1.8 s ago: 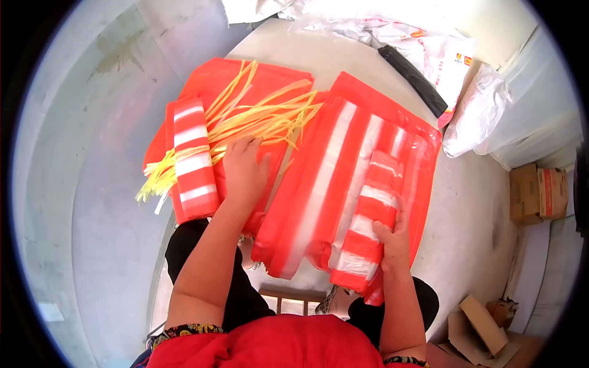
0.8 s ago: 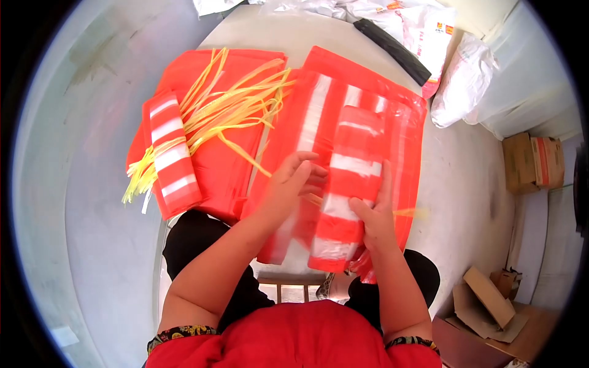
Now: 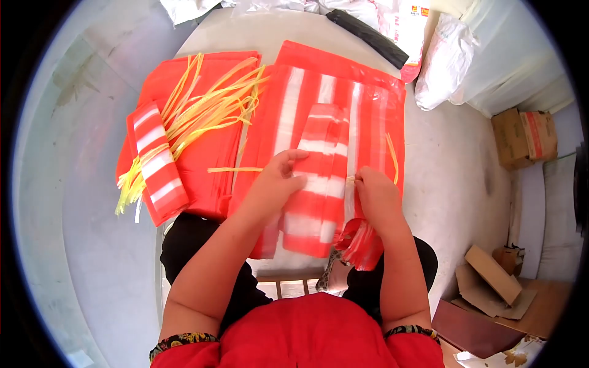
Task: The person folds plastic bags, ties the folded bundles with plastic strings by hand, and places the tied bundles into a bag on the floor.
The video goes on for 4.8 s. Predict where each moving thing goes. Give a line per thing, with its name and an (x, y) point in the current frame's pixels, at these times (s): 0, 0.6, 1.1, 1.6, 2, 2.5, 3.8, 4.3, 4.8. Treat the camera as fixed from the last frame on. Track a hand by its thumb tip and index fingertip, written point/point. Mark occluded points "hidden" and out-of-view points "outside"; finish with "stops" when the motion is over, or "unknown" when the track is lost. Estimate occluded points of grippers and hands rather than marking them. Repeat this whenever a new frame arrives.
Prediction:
folded red-and-white striped bag bundle: (318, 178) (317, 179) (312, 179) (321, 160) (318, 181) (318, 192) (313, 193) (319, 170) (316, 194)
yellow plastic string: (351, 178) (351, 179) (339, 151) (310, 182) (327, 176) (322, 185) (322, 180) (309, 177) (325, 172)
left hand: (305, 178)/(307, 155) (294, 186)/(298, 166) (271, 172)/(272, 167) (313, 194)/(318, 166) (308, 177)/(311, 168) (317, 186)/(312, 185) (296, 181)/(285, 183) (313, 197)/(311, 195) (306, 184)/(306, 179)
right hand: (358, 182)/(359, 180) (362, 176)/(356, 182) (340, 178)/(333, 157) (312, 183)/(308, 171) (316, 178)/(315, 174) (326, 186)/(323, 179) (317, 183)/(315, 189) (307, 189)/(314, 190) (314, 185)/(315, 185)

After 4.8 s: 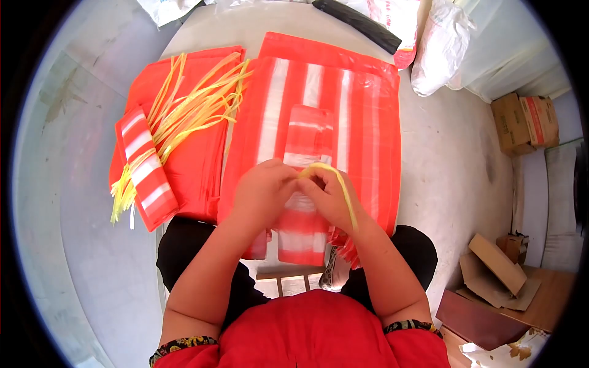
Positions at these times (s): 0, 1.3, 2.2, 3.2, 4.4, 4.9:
folded red-and-white striped bag bundle: (305, 191) (302, 193) (302, 189) (316, 189) (331, 202) (341, 212)
yellow plastic string: (313, 167) (298, 188) (299, 186) (312, 183) (337, 193) (344, 200)
left hand: (293, 182)/(293, 176) (290, 177)/(289, 184) (284, 189)/(283, 183) (309, 209)/(308, 187) (313, 229)/(318, 205) (324, 237)/(328, 211)
right hand: (301, 182)/(303, 182) (303, 190)/(297, 184) (326, 187)/(329, 162) (332, 176)/(352, 143) (375, 158)/(372, 145) (363, 209)/(376, 181)

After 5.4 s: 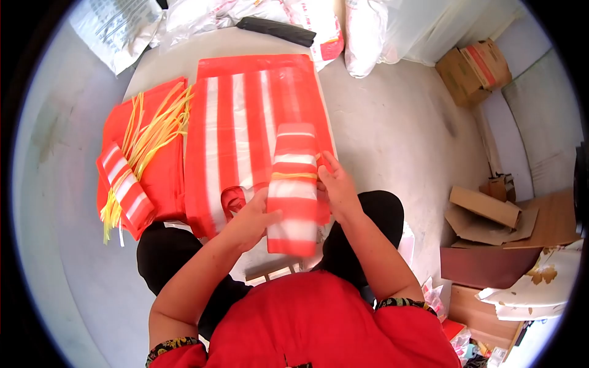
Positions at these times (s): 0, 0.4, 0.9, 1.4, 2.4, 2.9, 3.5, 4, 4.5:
folded red-and-white striped bag bundle: (294, 187) (328, 212) (428, 236) (386, 261) (389, 253) (392, 255) hidden hidden hidden
yellow plastic string: (294, 176) (325, 207) (428, 233) (386, 261) (388, 257) hidden hidden hidden hidden
left hand: (284, 212)/(282, 190) (323, 247)/(315, 220) (281, 249)/(279, 241) (243, 252)/(242, 248) (249, 264)/(246, 259) (250, 267)/(246, 260) (269, 269)/(270, 257) (234, 193)/(230, 169) (242, 169)/(241, 162)
right hand: (316, 170)/(322, 154) (340, 233)/(338, 203) (426, 252)/(435, 231) (384, 275)/(390, 260) (372, 266)/(387, 255) (408, 216)/(418, 206) (279, 217)/(266, 199) (268, 169)/(269, 174) (266, 166)/(254, 157)

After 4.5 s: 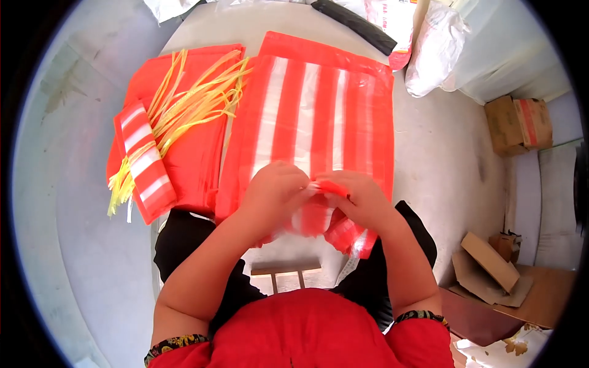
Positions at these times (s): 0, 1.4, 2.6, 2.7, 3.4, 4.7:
left hand: (302, 190)/(304, 181) (257, 205)/(265, 184) (276, 170)/(284, 160) (279, 177)/(285, 164) (280, 189)/(286, 178) (299, 206)/(318, 193)
right hand: (331, 195)/(319, 179) (280, 220)/(270, 204) (319, 185)/(308, 165) (323, 181)/(312, 163) (325, 186)/(317, 173) (336, 209)/(331, 202)

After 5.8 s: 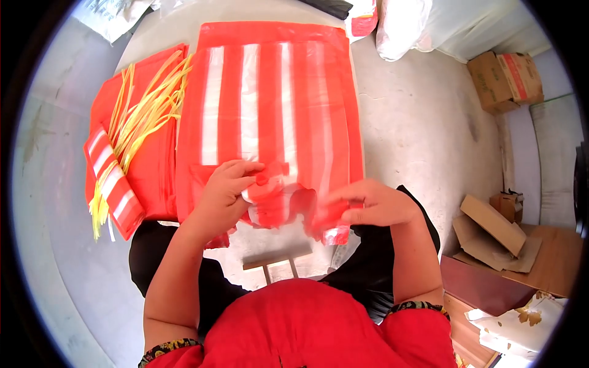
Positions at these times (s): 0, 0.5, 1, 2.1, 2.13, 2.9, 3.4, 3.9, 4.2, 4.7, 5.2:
left hand: (245, 192)/(265, 180) (245, 203)/(275, 186) (252, 205)/(267, 188) (251, 203)/(270, 186) (252, 203)/(270, 186) (258, 206)/(269, 189) (251, 203)/(262, 185) (259, 199)/(266, 185) (256, 200)/(264, 185) (254, 197)/(261, 186) (264, 175)/(258, 167)
right hand: (340, 216)/(321, 199) (320, 194)/(306, 189) (289, 148)/(276, 146) (288, 154)/(287, 147) (287, 152)/(286, 146) (264, 156)/(271, 152) (299, 148)/(298, 141) (291, 166)/(284, 149) (280, 163)/(271, 148) (293, 164)/(283, 150) (297, 174)/(291, 158)

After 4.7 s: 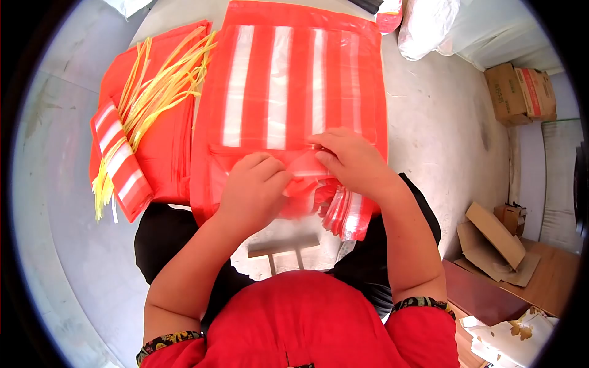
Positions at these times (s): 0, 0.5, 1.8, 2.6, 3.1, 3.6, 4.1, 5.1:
batch of red-and-white striped plastic bags: (294, 110) (295, 111) (292, 107) (290, 121) (290, 119) (292, 115) (291, 115) (297, 144)
left hand: (278, 186)/(288, 175) (292, 163)/(286, 155) (271, 175)/(283, 152) (235, 167)/(231, 163) (230, 148)/(220, 144) (229, 145)/(218, 146) (220, 178)/(221, 145) (213, 148)/(215, 149)
right hand: (322, 154)/(312, 140) (328, 165)/(321, 148) (314, 178)/(308, 158) (329, 157)/(335, 161) (321, 133)/(326, 126) (365, 151)/(359, 146) (360, 169)/(353, 145) (375, 137)/(373, 130)

